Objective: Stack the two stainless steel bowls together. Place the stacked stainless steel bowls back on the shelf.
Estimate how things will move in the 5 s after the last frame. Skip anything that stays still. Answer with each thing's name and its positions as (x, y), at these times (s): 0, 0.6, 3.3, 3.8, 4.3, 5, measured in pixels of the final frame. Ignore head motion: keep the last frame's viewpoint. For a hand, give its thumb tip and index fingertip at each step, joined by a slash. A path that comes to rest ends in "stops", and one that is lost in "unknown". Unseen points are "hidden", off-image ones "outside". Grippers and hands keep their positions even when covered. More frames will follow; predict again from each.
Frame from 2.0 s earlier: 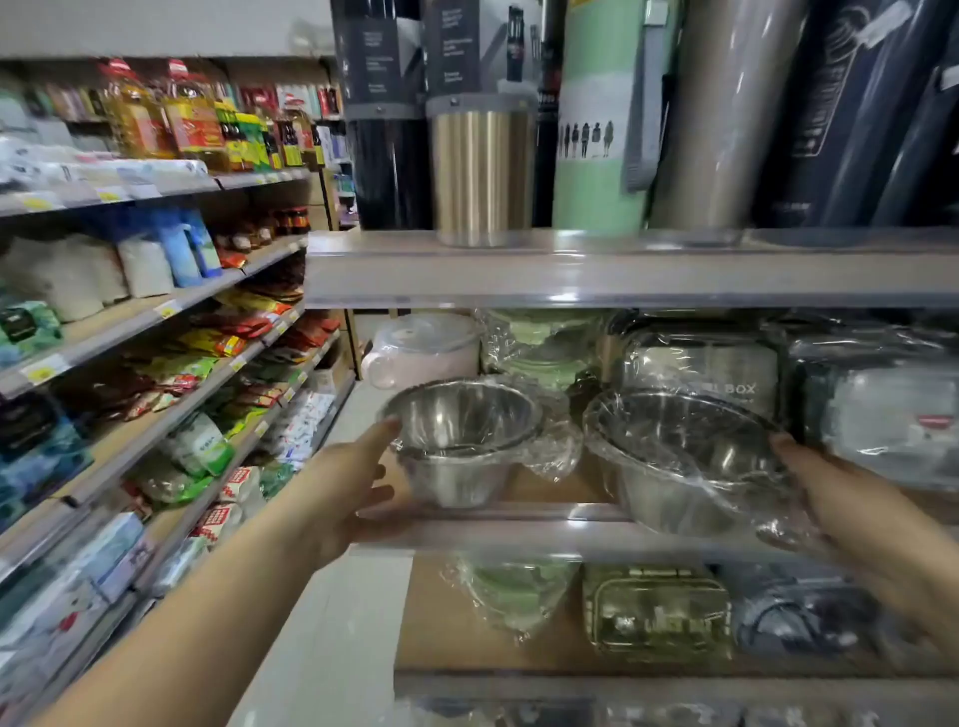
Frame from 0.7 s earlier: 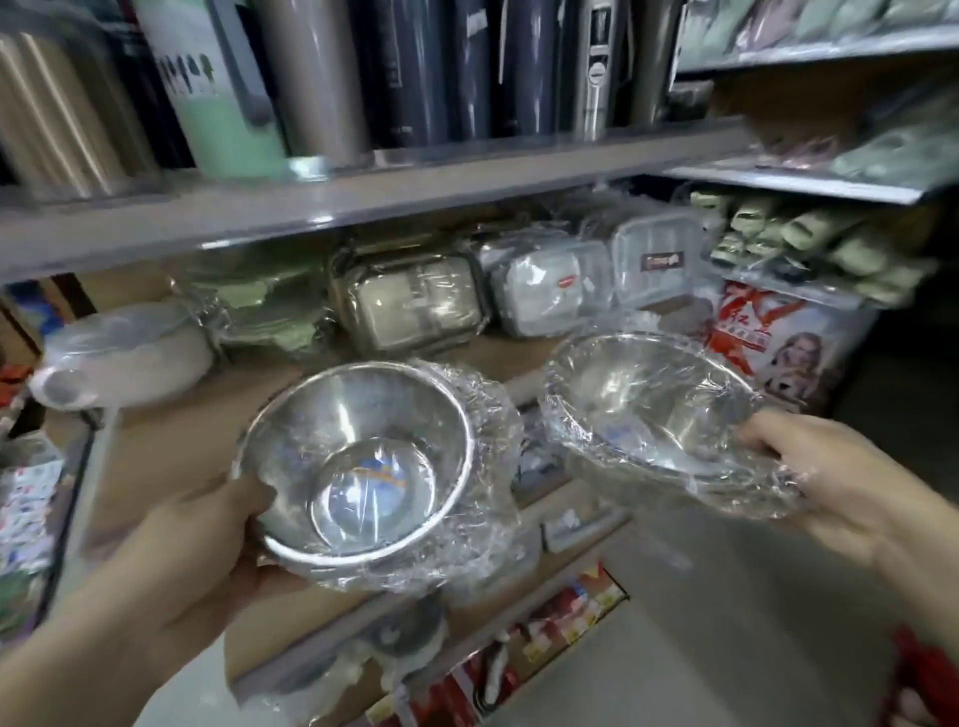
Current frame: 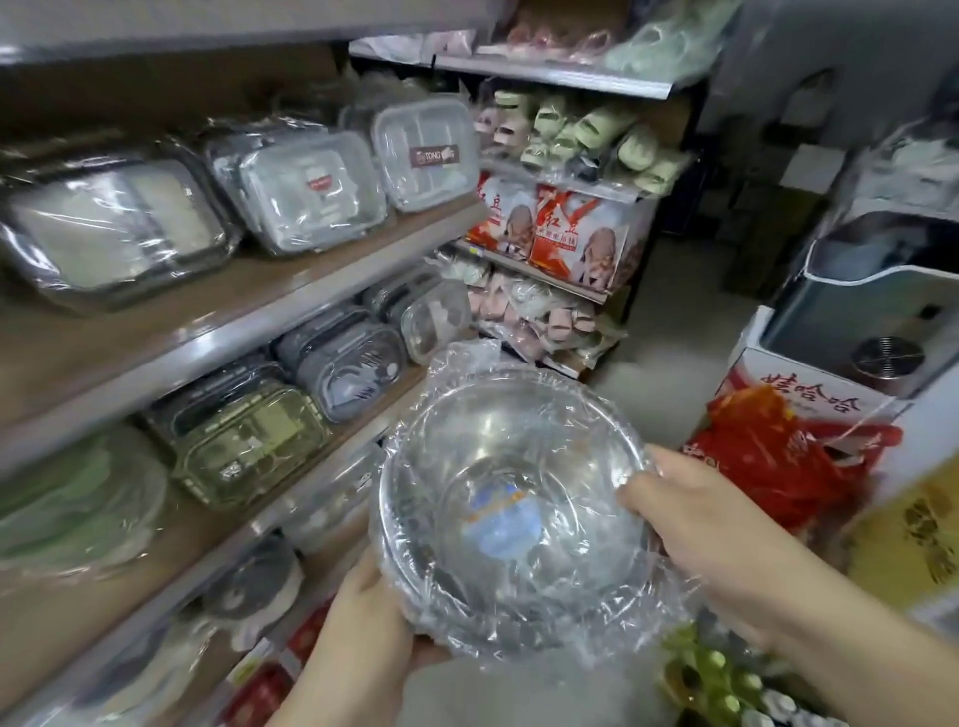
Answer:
plastic-wrapped stainless steel bowl: (487, 577) (452, 580) outside outside outside hidden
plastic-wrapped stainless steel bowl: (512, 502) (474, 489) outside outside outside hidden
left hand: (418, 579)/(437, 549) (387, 547)/(419, 521) unknown
right hand: (615, 489)/(618, 503) (570, 453)/(546, 454) outside outside (306, 363)/(291, 344) outside

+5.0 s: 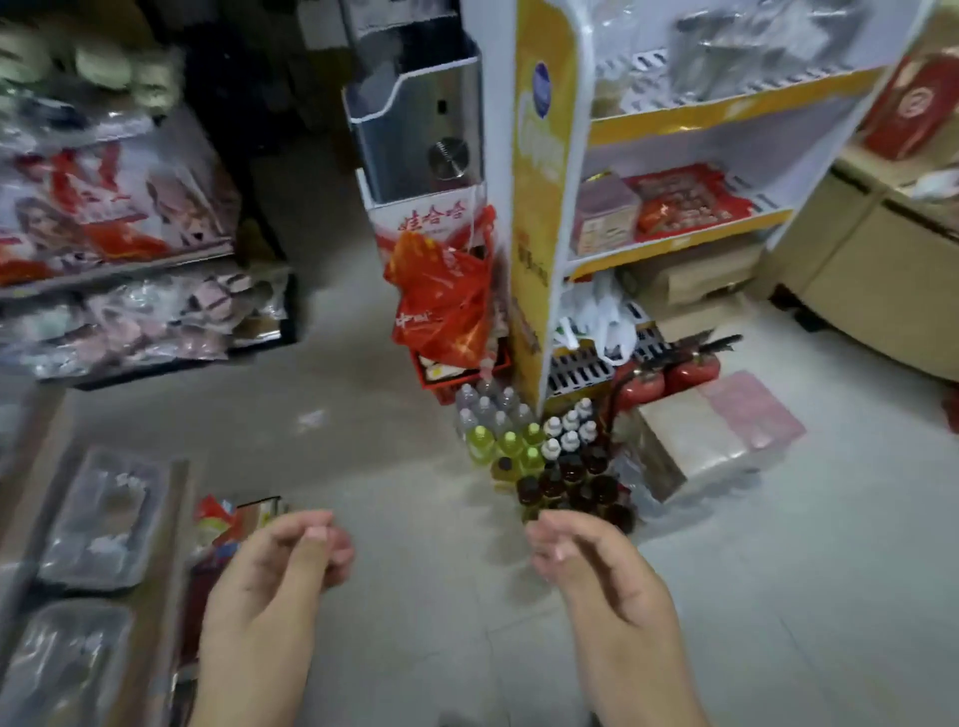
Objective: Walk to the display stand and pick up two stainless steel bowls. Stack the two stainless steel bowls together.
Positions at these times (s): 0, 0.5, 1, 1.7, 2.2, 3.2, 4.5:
plastic-wrapped stainless steel bowl: (716, 54) (716, 54) (716, 54) (716, 54) (716, 54) (721, 34) (756, 49)
plastic-wrapped stainless steel bowl: (821, 30) (821, 30) (821, 30) (821, 30) (821, 30) (809, 3) outside
left hand: (308, 525)/(327, 522) (778, 466)/(814, 470) (905, 273)/(936, 276) (786, 161)/(800, 156) (766, 83)/(765, 83) (706, 50)/(720, 39) (731, 43)/(740, 64)
right hand: (551, 551)/(537, 528) outside outside (926, 152)/(916, 141) (884, 52)/(873, 51) (830, 3)/(817, 19) outside

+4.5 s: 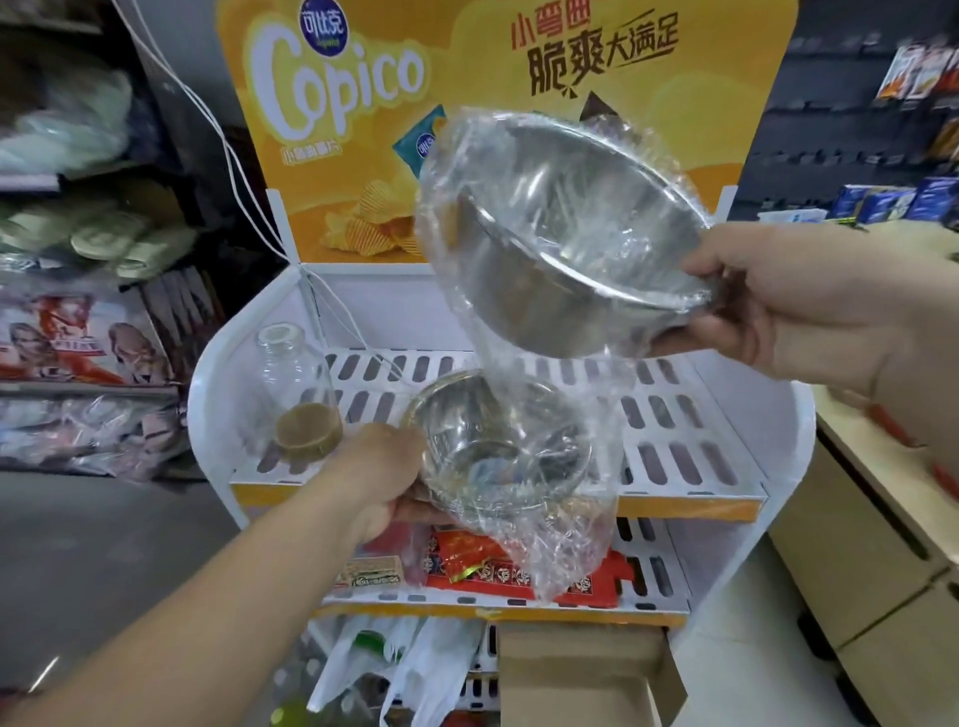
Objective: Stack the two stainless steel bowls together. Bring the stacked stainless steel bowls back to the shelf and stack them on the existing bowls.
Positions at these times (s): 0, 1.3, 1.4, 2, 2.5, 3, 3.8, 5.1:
plastic-wrapped stainless steel bowl: (499, 447) (506, 481) (506, 477) (505, 457) (505, 457) (496, 466) outside hidden
plastic-wrapped stainless steel bowl: (577, 240) (506, 410) (506, 412) (504, 418) (505, 419) (497, 425) (274, 684) hidden
left hand: (422, 446)/(447, 472) (457, 387)/(447, 373) (456, 392)/(451, 383) (460, 400)/(454, 427) (424, 380)/(436, 422) (412, 383)/(449, 404) outside/(139, 689) unknown
right hand: (672, 282)/(637, 290) (585, 405)/(572, 423) (583, 402)/(583, 429) (573, 392)/(603, 433) (579, 400)/(589, 429) (569, 384)/(563, 429) (377, 608)/(358, 664) unknown

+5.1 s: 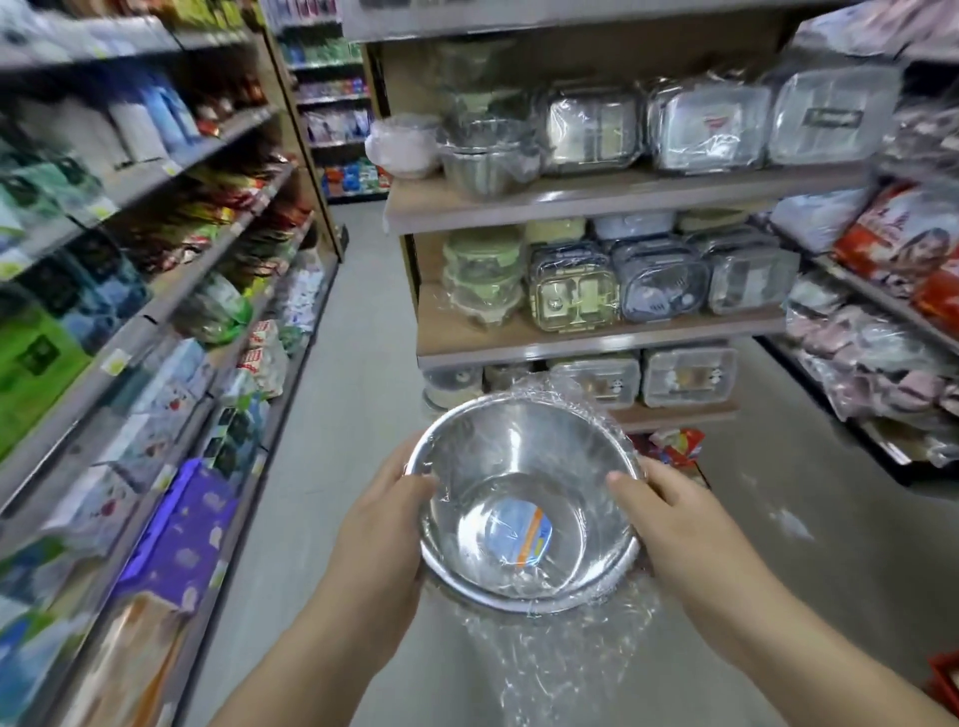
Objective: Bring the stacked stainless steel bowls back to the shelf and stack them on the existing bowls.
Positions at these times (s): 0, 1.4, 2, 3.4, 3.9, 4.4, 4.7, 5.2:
plastic-wrapped stainless steel bowl: (489, 172) (489, 172) (483, 169) (527, 208) (539, 252) (521, 229) (523, 233) (488, 140)
plastic-wrapped stainless steel bowl: (487, 147) (487, 147) (483, 146) (534, 166) (547, 210) (525, 198) (527, 206) (490, 119)
plastic-wrapped stainless steel bowl: (524, 540) (466, 232) (465, 206) (522, 243) (526, 260) (516, 239) (519, 242) (489, 163)
plastic-wrapped stainless steel bowl: (524, 502) (466, 223) (464, 195) (523, 235) (527, 251) (517, 232) (521, 235) (489, 152)
left hand: (435, 496)/(471, 442) (420, 214)/(419, 189) (429, 207)/(447, 160) (494, 200)/(506, 194) (496, 208)/(505, 204) (451, 158)/(494, 177) (474, 174)/(492, 196) (429, 81)/(460, 87)
right hand: (607, 476)/(585, 492) (534, 129)/(526, 162) (513, 139)/(512, 142) (591, 149)/(602, 149) (580, 180)/(591, 200) (573, 187)/(558, 207) (574, 187)/(561, 201) (552, 90)/(536, 116)

